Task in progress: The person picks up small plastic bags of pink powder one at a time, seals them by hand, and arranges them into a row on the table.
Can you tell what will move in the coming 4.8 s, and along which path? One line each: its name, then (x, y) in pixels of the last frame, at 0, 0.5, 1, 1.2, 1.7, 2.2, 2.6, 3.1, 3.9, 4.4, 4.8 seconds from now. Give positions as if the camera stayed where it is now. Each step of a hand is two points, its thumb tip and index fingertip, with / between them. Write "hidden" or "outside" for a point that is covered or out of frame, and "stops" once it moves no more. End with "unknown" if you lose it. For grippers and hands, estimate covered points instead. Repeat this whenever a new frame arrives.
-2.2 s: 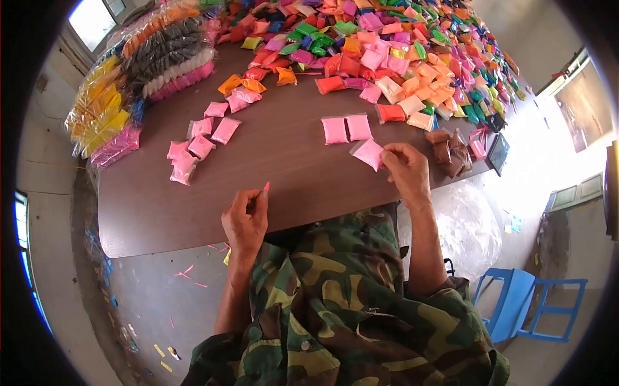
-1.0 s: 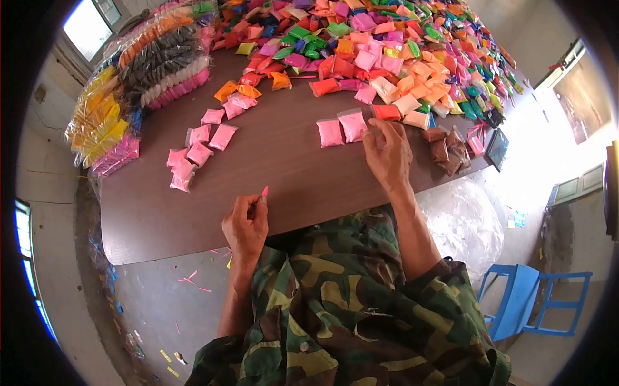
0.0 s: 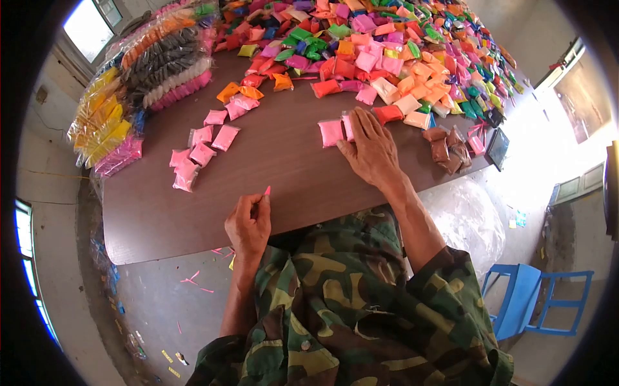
small pink stick tool: (268, 192) (267, 191) (268, 192) (268, 191) (259, 192) (224, 194) (222, 194) (224, 193) (266, 191) (276, 190) (291, 182)
pink powder bag: (225, 138) (225, 138) (225, 138) (225, 138) (225, 138) (222, 142) (274, 189) (277, 191) (281, 197) (284, 198) (286, 201)
left hand: (265, 196)/(259, 199) (265, 197)/(259, 200) (265, 198)/(259, 201) (267, 198)/(260, 202) (255, 198)/(251, 200) (220, 200)/(217, 201) (219, 201)/(216, 202) (221, 199)/(218, 202) (260, 194)/(256, 193) (273, 188)/(270, 188) (289, 179)/(281, 183)
right hand: (342, 141)/(354, 113) (340, 143)/(354, 112) (340, 148)/(358, 108) (342, 145)/(362, 108) (290, 157)/(285, 141) (226, 154)/(218, 138) (289, 201)/(270, 192) (280, 226)/(272, 192) (285, 214)/(280, 201) (292, 213)/(283, 202) (293, 212)/(284, 203)

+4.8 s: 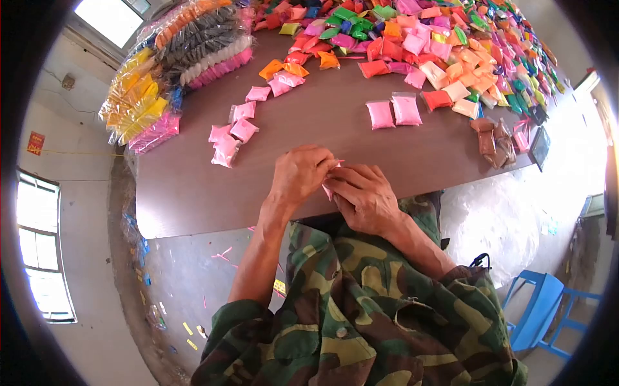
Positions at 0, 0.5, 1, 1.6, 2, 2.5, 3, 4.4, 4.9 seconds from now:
small pink stick tool: (338, 162) (318, 168) (312, 168) (313, 186) (307, 185) (301, 179) (311, 187) (305, 177) (312, 183)
left hand: (335, 159)/(326, 162) (310, 167)/(306, 170) (305, 173)/(300, 174) (304, 189)/(299, 194) (303, 191)/(298, 194) (299, 185)/(293, 190) (310, 188)/(304, 195) (302, 186)/(296, 191) (311, 187)/(305, 195)
right hand: (338, 193)/(329, 184) (335, 193)/(330, 183) (337, 195)/(335, 182) (338, 188)/(334, 177) (332, 187)/(333, 179) (331, 186)/(330, 175) (330, 182)/(339, 179) stops

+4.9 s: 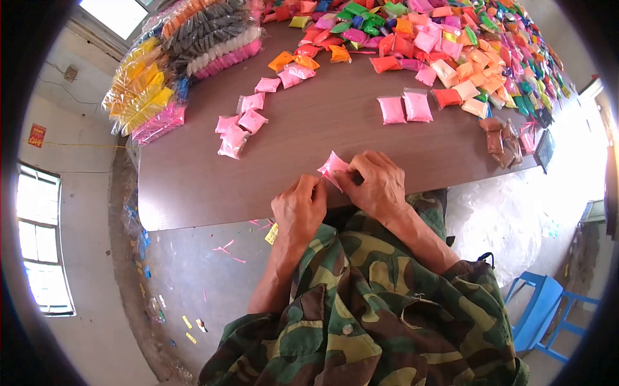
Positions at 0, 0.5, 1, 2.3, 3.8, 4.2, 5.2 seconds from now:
small pink stick tool: (323, 176) (322, 172) (326, 173) (322, 169) (291, 166) stops
pink powder bag: (334, 169) (334, 168) (336, 168) (335, 167) (335, 181) (335, 181) (336, 172)
left hand: (322, 180)/(315, 188) (319, 176)/(314, 183) (326, 177)/(318, 185) (321, 174)/(313, 180) (289, 171)/(284, 176) stops
right hand: (339, 173)/(355, 174) (338, 174)/(355, 174) (338, 174)/(355, 175) (338, 174)/(355, 174) (322, 197)/(327, 158) (322, 203)/(327, 156) (325, 216)/(331, 166)

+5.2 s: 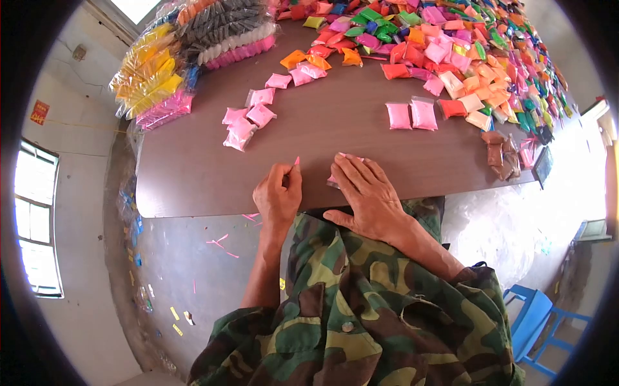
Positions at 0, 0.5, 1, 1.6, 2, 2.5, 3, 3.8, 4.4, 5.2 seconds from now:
small pink stick tool: (297, 161) (297, 162) (297, 162) (297, 162) (297, 162) (304, 164) (333, 167) (336, 150) (331, 143) (326, 134)
pink powder bag: (341, 172) (343, 170) (349, 171) (358, 165) (356, 159) (354, 161) (348, 167) stops
left hand: (296, 167)/(289, 172) (295, 167)/(290, 172) (296, 168)/(290, 170) (295, 167)/(290, 173) (295, 167)/(290, 172) (300, 170)/(295, 175) (328, 171)/(323, 171) (332, 154)/(322, 157) (346, 145)/(334, 148) (326, 137)/(317, 141)
right hand: (328, 214)/(337, 165) (332, 217)/(337, 170) (357, 197)/(344, 169) (363, 189)/(360, 157) (364, 177)/(365, 153) (356, 185)/(361, 157) (346, 190)/(348, 167) (348, 176)/(350, 170) stops

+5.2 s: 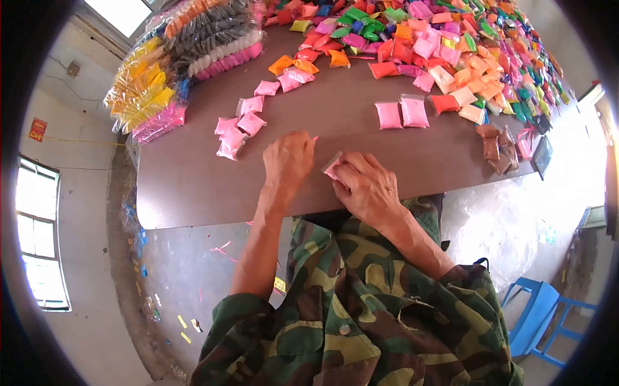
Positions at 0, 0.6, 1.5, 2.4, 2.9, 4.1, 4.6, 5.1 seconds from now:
small pink stick tool: (315, 139) (314, 148) (312, 162) (312, 162) (312, 162) (298, 158) (302, 158) (306, 158)
pink powder bag: (335, 167) (336, 168) (387, 108) (387, 111) (387, 110) (390, 114) stops
pink powder bag: (233, 139) (233, 139) (233, 139) (233, 139) (233, 139) (233, 139) (235, 136) (295, 141)
pink powder bag: (227, 152) (227, 152) (227, 152) (227, 152) (227, 152) (227, 152) (227, 148) (276, 147)
left hand: (316, 142)/(307, 146) (318, 169)/(310, 172) (309, 166)/(301, 173) (308, 168)/(303, 171) (308, 167)/(302, 172) (293, 163)/(288, 166) (233, 138)/(231, 141) (303, 166)/(297, 168)
right hand: (340, 181)/(337, 173) (340, 182)/(339, 173) (382, 113)/(392, 104) (374, 138)/(387, 108) (375, 140)/(387, 112) (367, 165)/(368, 156) (367, 166)/(367, 157) (353, 164)/(352, 144)

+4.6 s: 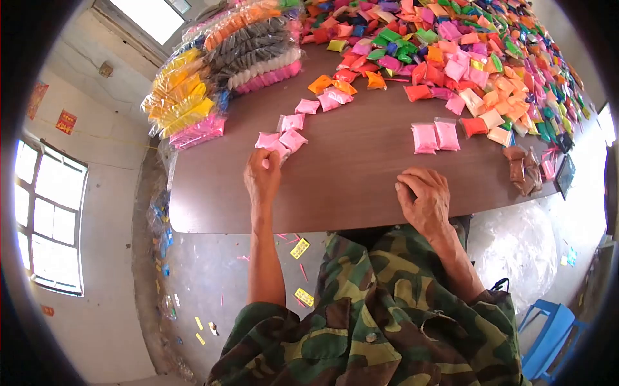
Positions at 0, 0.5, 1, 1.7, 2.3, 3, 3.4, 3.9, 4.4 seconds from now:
small pink stick tool: (341, 176) (346, 176) (331, 178) (342, 186) (358, 189) (358, 193) (367, 193) (382, 182) (380, 180)
pink powder bag: (293, 140) (293, 140) (364, 173) (369, 194) (372, 195) (378, 194) (377, 189) (380, 194) (378, 194)
pink powder bag: (277, 151) (336, 160) (330, 152) stops
pink powder bag: (268, 162) (318, 165) (312, 163) stops
left hand: (274, 152)/(272, 155) (343, 184)/(337, 185) (328, 185)/(321, 186) (339, 191)/(335, 194) (352, 195)/(349, 194) (353, 196)/(348, 195) (361, 196)/(359, 193) (377, 184)/(371, 185) (375, 181)/(368, 183)
right hand: (401, 186)/(402, 178) (389, 184)/(389, 165) (365, 193)/(361, 171) (370, 183)/(372, 182) (373, 189)/(374, 177) (373, 215)/(374, 193) (379, 213)/(378, 195) stops

